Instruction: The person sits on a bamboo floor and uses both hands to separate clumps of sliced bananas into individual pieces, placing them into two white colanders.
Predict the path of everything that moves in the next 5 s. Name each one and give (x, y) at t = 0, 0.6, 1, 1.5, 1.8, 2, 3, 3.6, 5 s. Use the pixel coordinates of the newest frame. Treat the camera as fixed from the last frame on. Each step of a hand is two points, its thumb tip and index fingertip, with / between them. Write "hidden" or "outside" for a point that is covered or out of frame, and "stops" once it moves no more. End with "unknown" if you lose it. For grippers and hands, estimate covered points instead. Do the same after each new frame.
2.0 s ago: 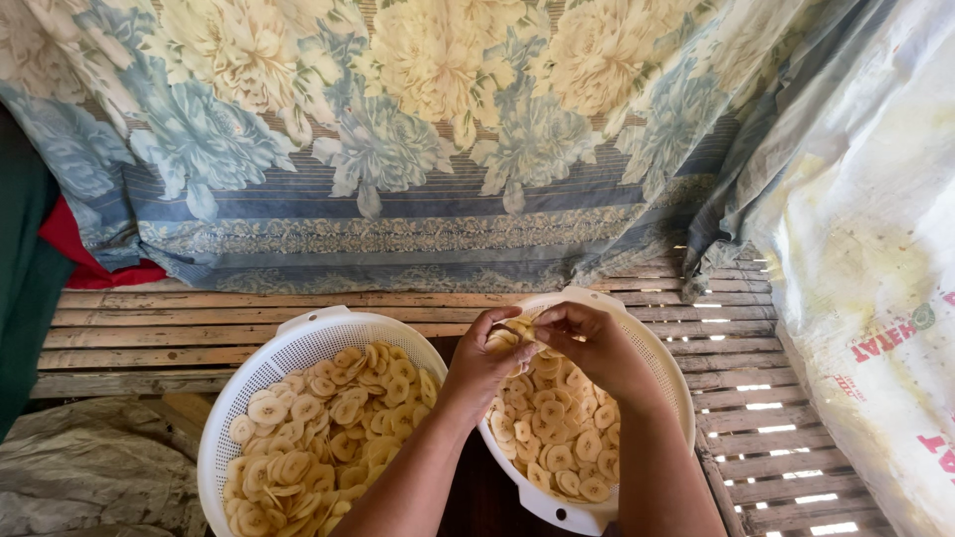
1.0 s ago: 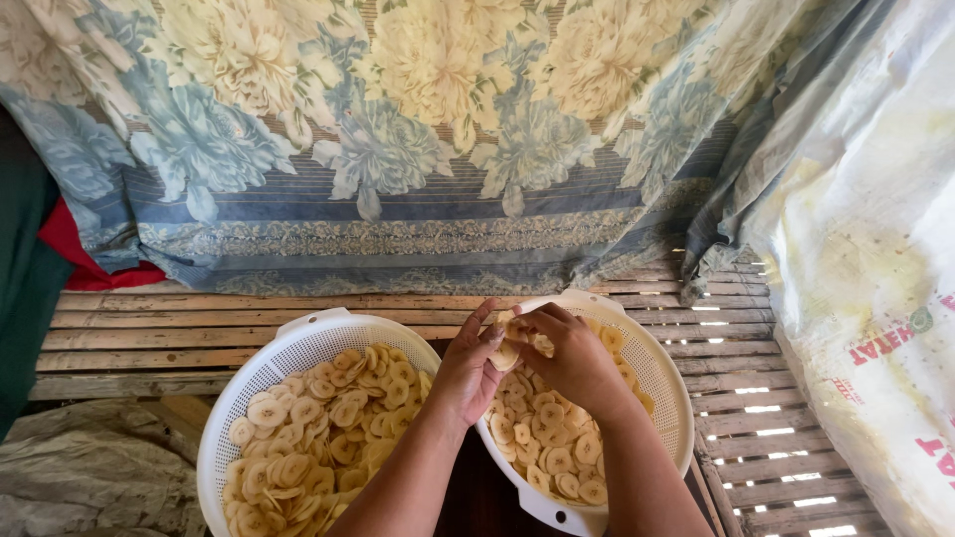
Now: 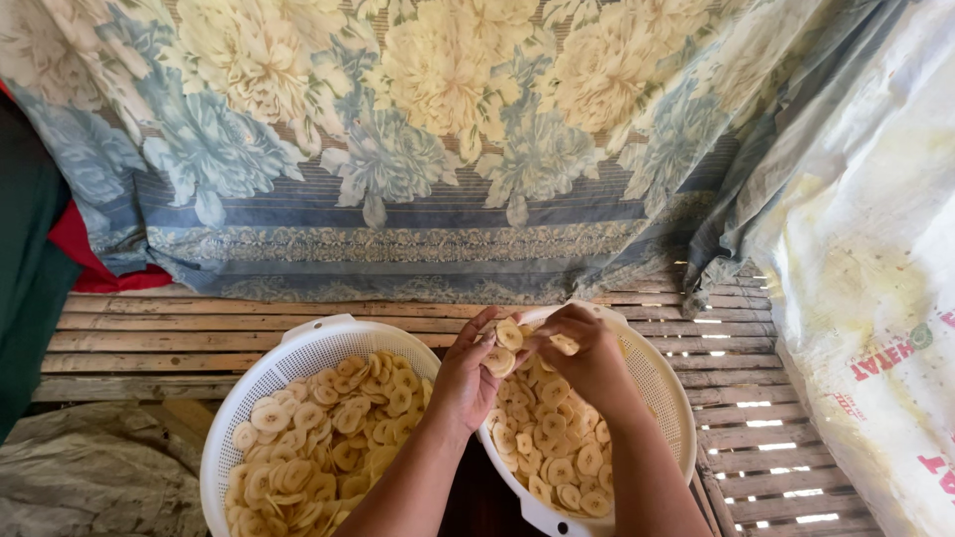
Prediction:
clump of banana slices: (504, 348) (500, 362) (503, 351) (506, 369) (507, 363) (508, 361) (517, 358) (509, 350) (506, 360)
left hand: (490, 334)/(498, 312) (499, 335)/(506, 311) (493, 333)/(497, 311) (509, 347)/(503, 307) (512, 343)/(503, 307) (509, 343)/(504, 308) (519, 348)/(495, 314) (502, 336)/(489, 309) (509, 341)/(507, 323)
right hand: (536, 347)/(533, 334) (514, 354)/(518, 325) (555, 319)/(556, 312) (520, 345)/(526, 325) (527, 339)/(525, 322) (529, 338)/(526, 326) (529, 343)/(535, 333) (519, 352)/(531, 337) (530, 348)/(529, 338)

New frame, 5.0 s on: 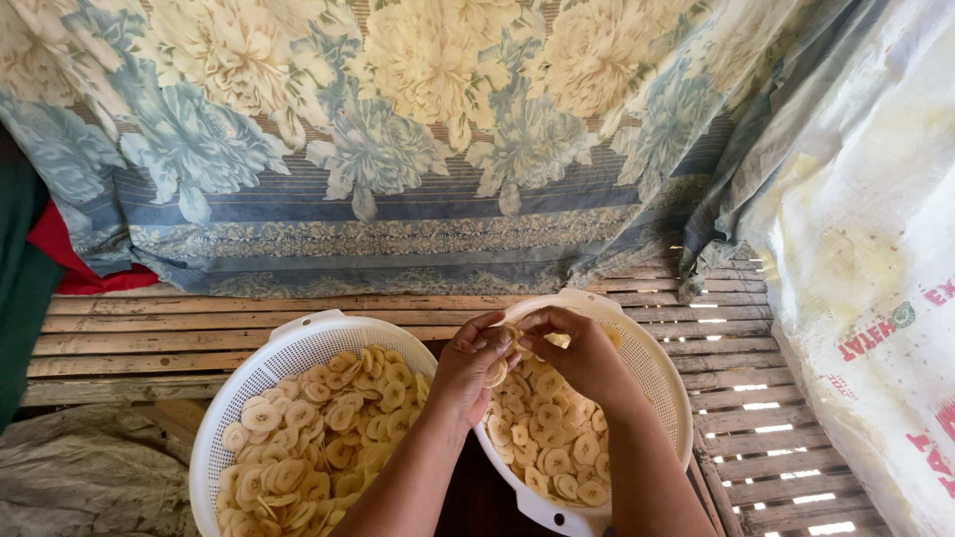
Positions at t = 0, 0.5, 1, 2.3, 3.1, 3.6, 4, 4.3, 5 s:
clump of banana slices: (503, 355) (508, 353) (496, 358) (522, 355) (515, 335) (509, 351) (503, 342) hidden hidden
left hand: (506, 336)/(504, 318) (514, 342)/(510, 320) (459, 315)/(486, 308) (514, 368)/(484, 294) (506, 347)/(467, 293) (497, 336)/(472, 291) (474, 320)/(473, 293) (439, 286)/(447, 274) (338, 444)/(359, 387)
right hand: (527, 343)/(526, 333) (530, 347)/(531, 329) (509, 366)/(503, 343) (529, 345)/(534, 339) (555, 321)/(553, 316) (549, 330)/(541, 325) (513, 355)/(504, 341) (557, 310)/(546, 302) (553, 309)/(552, 305)

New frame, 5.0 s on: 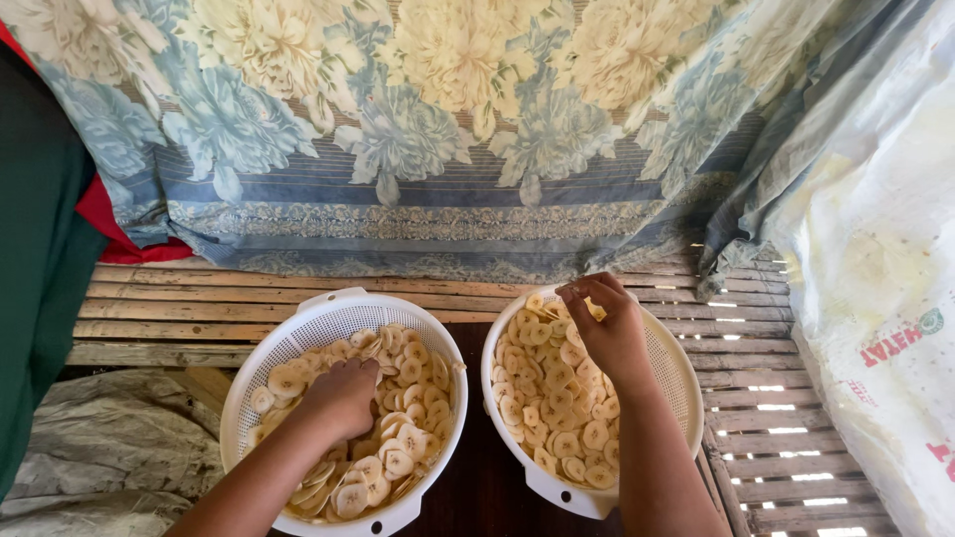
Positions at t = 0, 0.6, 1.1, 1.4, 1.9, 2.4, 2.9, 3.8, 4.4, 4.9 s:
small clump of banana slices: hidden hidden (402, 308) (506, 301) (511, 310) (509, 309) (512, 317) (504, 310) (498, 301) (514, 309)
left hand: (350, 414)/(373, 362) (356, 389)/(378, 362) (402, 285)/(409, 286) (506, 309)/(505, 276) (511, 316)/(513, 285) (513, 319)/(519, 296) (515, 319)/(523, 299) (516, 317)/(510, 286) (511, 333)/(496, 270) (514, 322)/(516, 276)
right hand: (565, 295)/(564, 291) (557, 297)/(557, 293) (534, 313)/(532, 299) (529, 327)/(526, 296) (577, 290)/(565, 312) (532, 327)/(530, 310) (567, 310)/(555, 300) (530, 330)/(532, 310) (556, 325)/(560, 328) (555, 313)/(553, 306)

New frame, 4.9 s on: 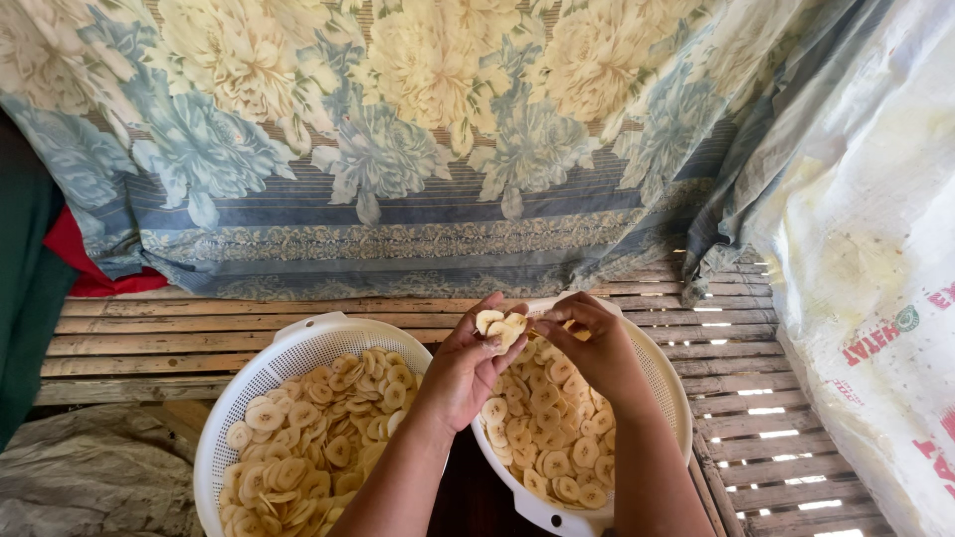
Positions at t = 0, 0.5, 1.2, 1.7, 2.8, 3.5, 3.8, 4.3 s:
small clump of banana slices: (500, 327) (503, 323) (519, 347) (506, 329) (516, 326) (515, 344) hidden hidden
left hand: (501, 340)/(501, 292) (506, 333)/(512, 319) (523, 355)/(525, 333) (508, 335)/(508, 316) (509, 335)/(505, 301) (469, 309)/(518, 298) (455, 306)/(446, 283) (391, 458)/(381, 427)
right hand: (542, 329)/(540, 322) (550, 324)/(547, 314) (555, 320)/(551, 311) (568, 332)/(559, 334) (546, 327)/(540, 321) (525, 354)/(518, 331) (552, 321)/(551, 336) (560, 317)/(553, 312)

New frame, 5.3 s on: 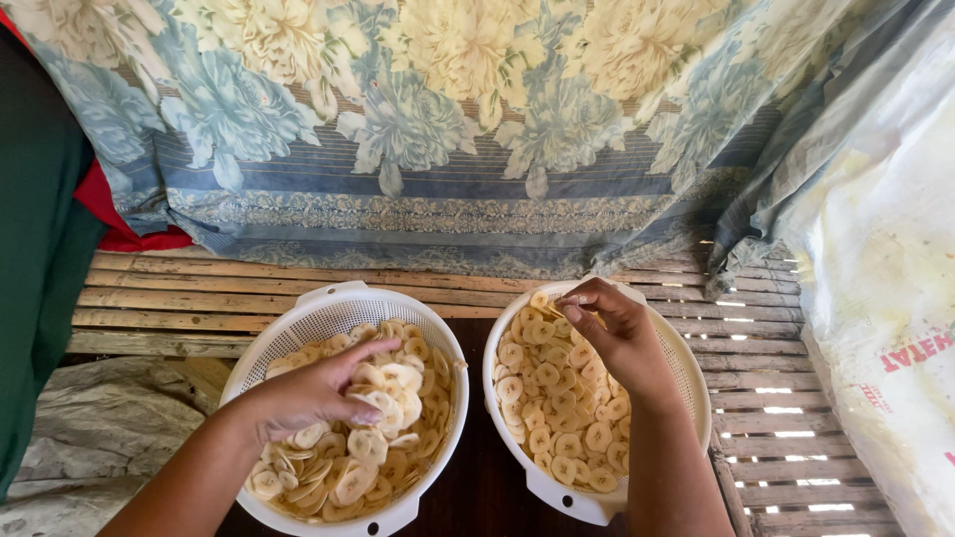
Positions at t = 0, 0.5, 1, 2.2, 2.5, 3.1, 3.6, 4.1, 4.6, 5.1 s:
large clump of banana slices: (384, 394) (365, 364) (457, 306) (518, 302) (509, 293) (515, 299) (528, 307) stops
left hand: (382, 418)/(395, 343) (363, 378)/(369, 319) (461, 304)/(456, 284) (501, 306)/(507, 276) (490, 295)/(498, 270) (500, 301)/(507, 274) (522, 309)/(521, 285) (522, 307)/(523, 288) (516, 300)/(524, 284) (543, 336)/(539, 294)
right hand: (567, 312)/(561, 308) (560, 313)/(553, 312) (525, 347)/(522, 315) (559, 310)/(559, 302) (604, 291)/(597, 314) (607, 298)/(595, 309) (548, 316)/(553, 288) (565, 312)/(561, 300) (567, 327)/(575, 313) (538, 334)/(530, 307)

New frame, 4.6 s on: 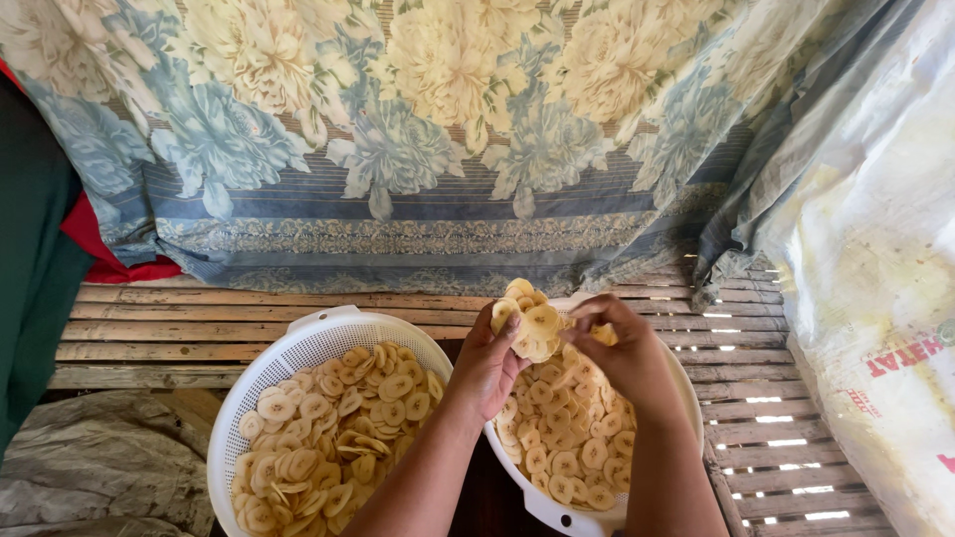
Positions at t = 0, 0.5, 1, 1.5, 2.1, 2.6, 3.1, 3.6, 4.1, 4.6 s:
large clump of banana slices: (530, 322) (527, 323) (528, 324) (531, 328) (547, 345) (542, 332) (544, 329) (546, 341) (535, 324) (527, 318)
left hand: (514, 315)/(521, 299) (541, 350)/(536, 308) (551, 342)/(533, 312) (517, 324)/(524, 304) (545, 350)/(545, 324) (526, 337)/(540, 307) (533, 342)/(540, 307) (547, 347)/(552, 318) (539, 339)/(534, 304) (529, 331)/(517, 294)
right hand: (565, 340)/(572, 326) (537, 348)/(529, 322) (548, 339)/(543, 325) (550, 340)/(553, 333) (546, 343)/(544, 318) (563, 329)/(571, 321) (554, 327)/(553, 317) (555, 312)/(558, 300) (548, 324)/(548, 309) (591, 314)/(585, 306)

